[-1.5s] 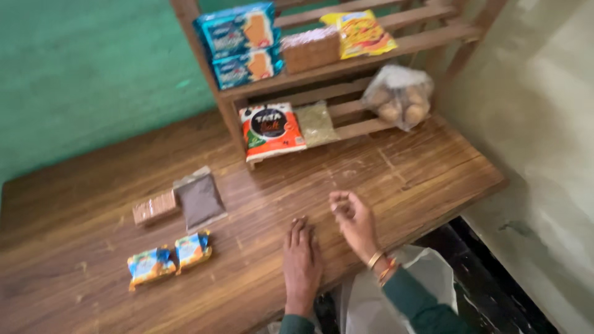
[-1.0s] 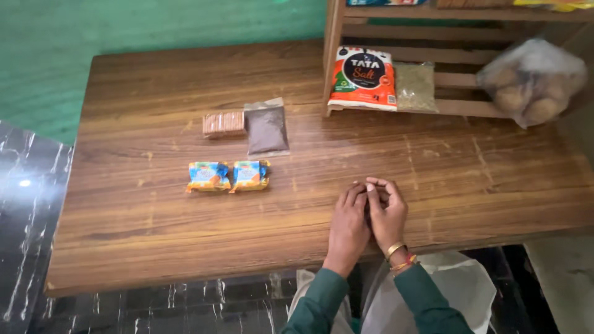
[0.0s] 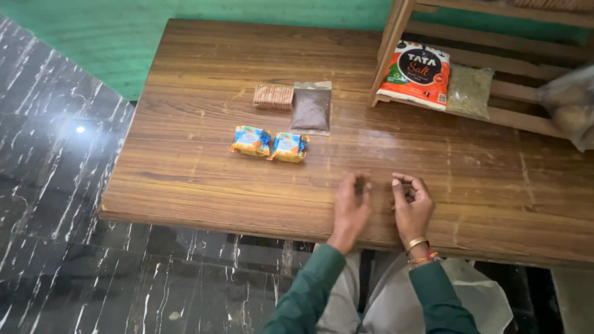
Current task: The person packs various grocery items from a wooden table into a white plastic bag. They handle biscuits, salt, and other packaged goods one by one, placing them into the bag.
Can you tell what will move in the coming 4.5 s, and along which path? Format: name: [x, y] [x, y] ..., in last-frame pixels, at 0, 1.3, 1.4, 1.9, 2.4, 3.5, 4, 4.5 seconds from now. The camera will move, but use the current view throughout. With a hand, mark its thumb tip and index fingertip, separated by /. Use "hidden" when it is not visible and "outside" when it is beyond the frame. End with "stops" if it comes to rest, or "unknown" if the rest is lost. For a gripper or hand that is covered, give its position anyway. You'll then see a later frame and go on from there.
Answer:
clear pouch of dark brown seeds: [311, 108] [362, 156] [367, 154] [369, 161] [372, 169] [410, 195] [407, 198] [488, 103]
left hand: [367, 184]/[365, 176] [375, 186]/[375, 173] [378, 182]/[374, 172] [361, 172]/[356, 150] [357, 173]/[350, 151] [407, 183]/[399, 184] [400, 174]/[396, 178] [403, 176]/[395, 151]
right hand: [396, 182]/[396, 176] [404, 180]/[405, 174] [406, 180]/[408, 174] [365, 167]/[381, 169] [370, 163]/[373, 159] [416, 195]/[438, 172] [412, 205]/[423, 177] [488, 111]/[511, 77]

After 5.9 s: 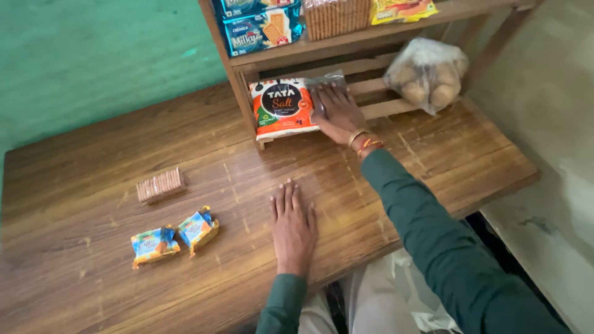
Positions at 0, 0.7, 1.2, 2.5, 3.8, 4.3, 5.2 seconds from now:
clear pack of brown biscuits: [161, 186] [161, 186] [161, 186] [161, 186] [322, 213] [329, 211] outside
left hand: [311, 205]/[295, 185] [296, 223]/[292, 203] [287, 251]/[289, 237] [149, 179]/[122, 181] [318, 221]/[300, 203] [321, 229]/[298, 206] [322, 222]/[305, 204]
right hand: [314, 112]/[316, 88] [311, 235]/[309, 226] [307, 237]/[303, 233] [302, 239]/[299, 234] [327, 220]/[333, 194] [340, 215]/[338, 194] outside

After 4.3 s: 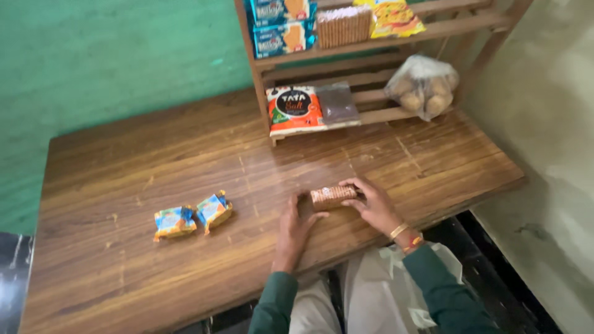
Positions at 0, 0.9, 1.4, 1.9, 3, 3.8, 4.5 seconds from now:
clear pack of brown biscuits: [333, 197] outside outside outside outside outside outside
right hand: [343, 202]/[342, 183] outside outside outside outside [370, 0]/outside outside

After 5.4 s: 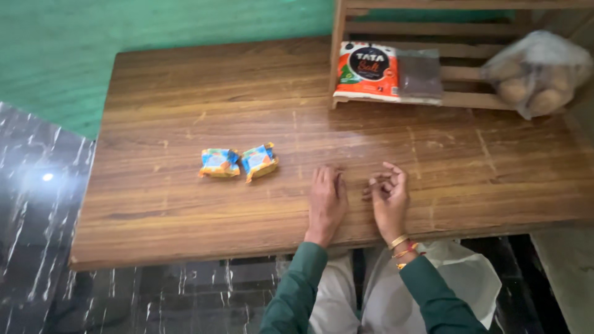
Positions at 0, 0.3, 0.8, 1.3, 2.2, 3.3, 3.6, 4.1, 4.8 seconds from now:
small blue and yellow biscuit packet: [220, 163] [220, 163] [220, 163] [205, 166] [406, 177] [480, 124] [558, 74] outside outside
left hand: [340, 177]/[341, 170] [292, 185]/[286, 178] [220, 184]/[198, 142] [219, 178]/[191, 162] [380, 189]/[374, 157] [379, 183]/[382, 170] stops
right hand: [371, 180]/[385, 163] [372, 179]/[384, 164] [370, 181]/[377, 168] [369, 181]/[376, 169] [395, 181]/[417, 167] [475, 134]/[492, 115] [550, 95]/[586, 60] outside outside

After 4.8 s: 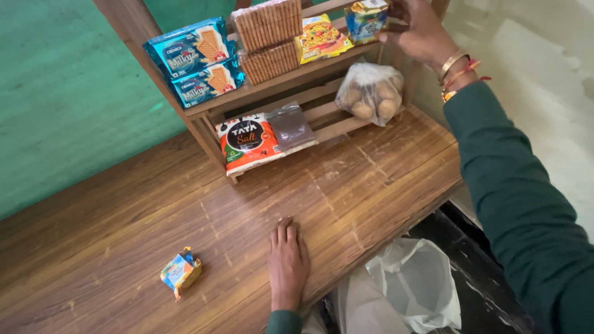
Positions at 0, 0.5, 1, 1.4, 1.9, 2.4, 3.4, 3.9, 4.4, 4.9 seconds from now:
small blue and yellow biscuit packet: [367, 20] [369, 32] stops
small blue and yellow biscuit packet: [181, 272] [181, 272] [181, 272] [181, 272] [188, 275] [310, 232] outside outside [415, 19] [408, 18]
left hand: [301, 236]/[296, 223] [292, 243]/[294, 231] [262, 264]/[257, 259] [197, 295]/[151, 301] [194, 278]/[164, 275] [309, 243]/[288, 223] [336, 237]/[323, 216] stops
right hand: [381, 37]/outside [330, 209]/[334, 197] [289, 245]/[288, 235] [289, 247]/[287, 241] [285, 250]/[284, 242] [315, 238]/[307, 217] outside [437, 4]/outside [425, 21]/outside [423, 31]/outside

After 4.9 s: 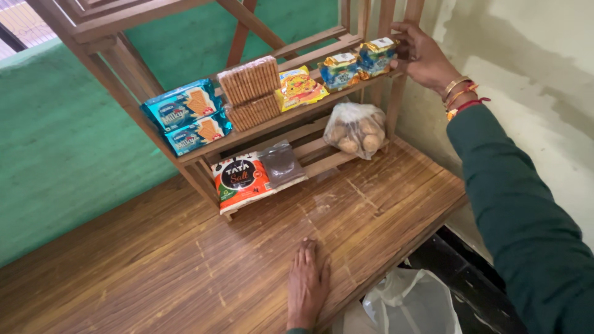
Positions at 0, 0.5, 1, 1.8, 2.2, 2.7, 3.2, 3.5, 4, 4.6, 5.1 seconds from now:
white plastic bag: [411, 303] [411, 303] [411, 303] [411, 303] [411, 303] [402, 304] [410, 305] [420, 297] [424, 290] stops
left hand: [328, 260]/[313, 241] [326, 259]/[310, 237] [308, 286]/[296, 266] [293, 291]/[292, 283] [293, 289]/[292, 282] [293, 288]/[291, 281] [293, 285]/[291, 278] [293, 285]/[292, 278] [294, 284]/[292, 276] [293, 283]/[291, 275] [290, 288]/[287, 280]
right hand: [393, 66]/[391, 28] [367, 188]/[374, 176] [322, 250]/[324, 244] [323, 251]/[323, 247] [323, 252]/[324, 248] [417, 275]/[422, 269] [447, 294]/[443, 272] [459, 288]/[452, 264] [414, 290]/[417, 279] [406, 291]/[405, 267] [418, 288]/[414, 275]

